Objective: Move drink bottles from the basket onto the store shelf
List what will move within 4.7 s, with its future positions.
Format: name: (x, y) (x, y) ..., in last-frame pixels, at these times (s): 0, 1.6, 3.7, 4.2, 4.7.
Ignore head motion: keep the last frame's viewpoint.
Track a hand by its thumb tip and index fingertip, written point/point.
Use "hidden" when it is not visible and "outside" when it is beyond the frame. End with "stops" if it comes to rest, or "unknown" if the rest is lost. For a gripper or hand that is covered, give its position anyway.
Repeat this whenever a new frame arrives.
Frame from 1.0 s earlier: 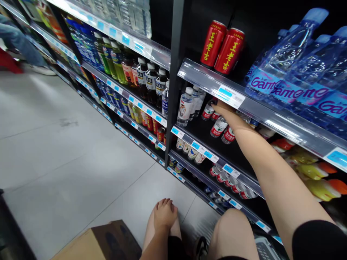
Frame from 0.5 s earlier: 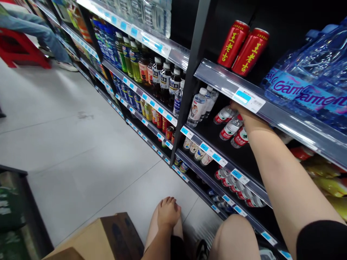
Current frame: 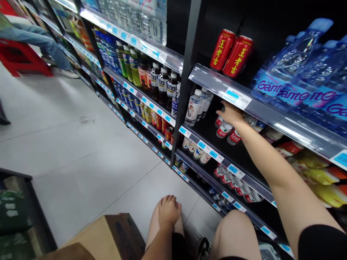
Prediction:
red-label water bottle: (224, 129) (223, 126) (227, 126) (235, 129) (235, 129)
left hand: (176, 204)/(177, 200) (222, 136)/(217, 126) (225, 134)/(221, 126) (224, 145)/(215, 134) (188, 210)/(181, 200)

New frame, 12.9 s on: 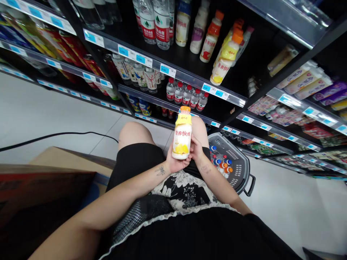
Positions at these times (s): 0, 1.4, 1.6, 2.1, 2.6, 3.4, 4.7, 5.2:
yellow-label drink bottle with orange cap: (183, 134) (175, 124) (176, 123) (181, 119) (177, 111) outside outside outside
red-orange-label drink bottle: (211, 37) (211, 37) (211, 37) (211, 37) (211, 37) (211, 37) hidden (206, 45)
left hand: (176, 139)/(191, 151) (173, 137)/(184, 144) (174, 137)/(185, 145) (170, 129)/(172, 137) (140, 122)/(134, 123) (129, 121)/(128, 124) stops
right hand: (190, 134)/(182, 132) (183, 130)/(177, 132) (183, 130)/(177, 129) (181, 130)/(180, 126) (179, 127)/(178, 125) (213, 83)/(233, 76) (192, 59)/(204, 60) (196, 59)/(200, 49)

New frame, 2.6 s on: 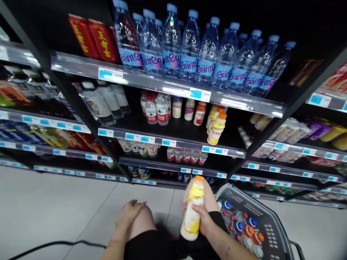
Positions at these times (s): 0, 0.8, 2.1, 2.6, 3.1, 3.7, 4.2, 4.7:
yellow-label drink bottle with orange cap: (193, 208) (234, 139) (178, 107) (166, 104) (166, 104) (166, 104) (178, 112) hidden
red-orange-label drink bottle: (200, 113) (200, 113) hidden (199, 116) (199, 117) (178, 123) stops
left hand: (144, 201)/(137, 202) (132, 202)/(131, 205) (131, 203)/(129, 207) (133, 201)/(131, 206) (133, 201)/(131, 205) (134, 202)/(132, 206) (130, 203)/(129, 207) (130, 203)/(129, 208)
right hand: (192, 206)/(189, 200) (218, 158)/(234, 148) (190, 126)/(200, 125) (193, 127)/(196, 119) (196, 105)/(198, 103) (174, 115)/(176, 104) (187, 123)/(194, 117) unknown

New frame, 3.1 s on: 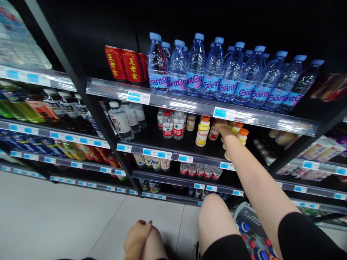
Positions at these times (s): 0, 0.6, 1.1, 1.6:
red-orange-label drink bottle: (215, 131) (196, 138) stops
right hand: (213, 119)/(214, 116) (194, 131)/(196, 119) (204, 137)/(211, 130) unknown

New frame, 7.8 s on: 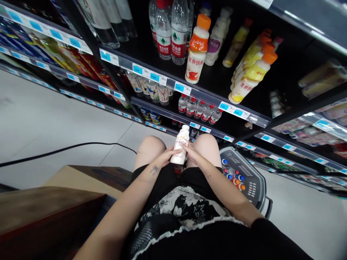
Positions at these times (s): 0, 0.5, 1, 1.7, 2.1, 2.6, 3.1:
white drink bottle with white cap: (181, 145) (187, 141) stops
left hand: (183, 150)/(184, 145) (184, 141)/(189, 142) stops
right hand: (181, 143)/(181, 140) (189, 137)/(185, 138) (193, 134)/(186, 138) stops

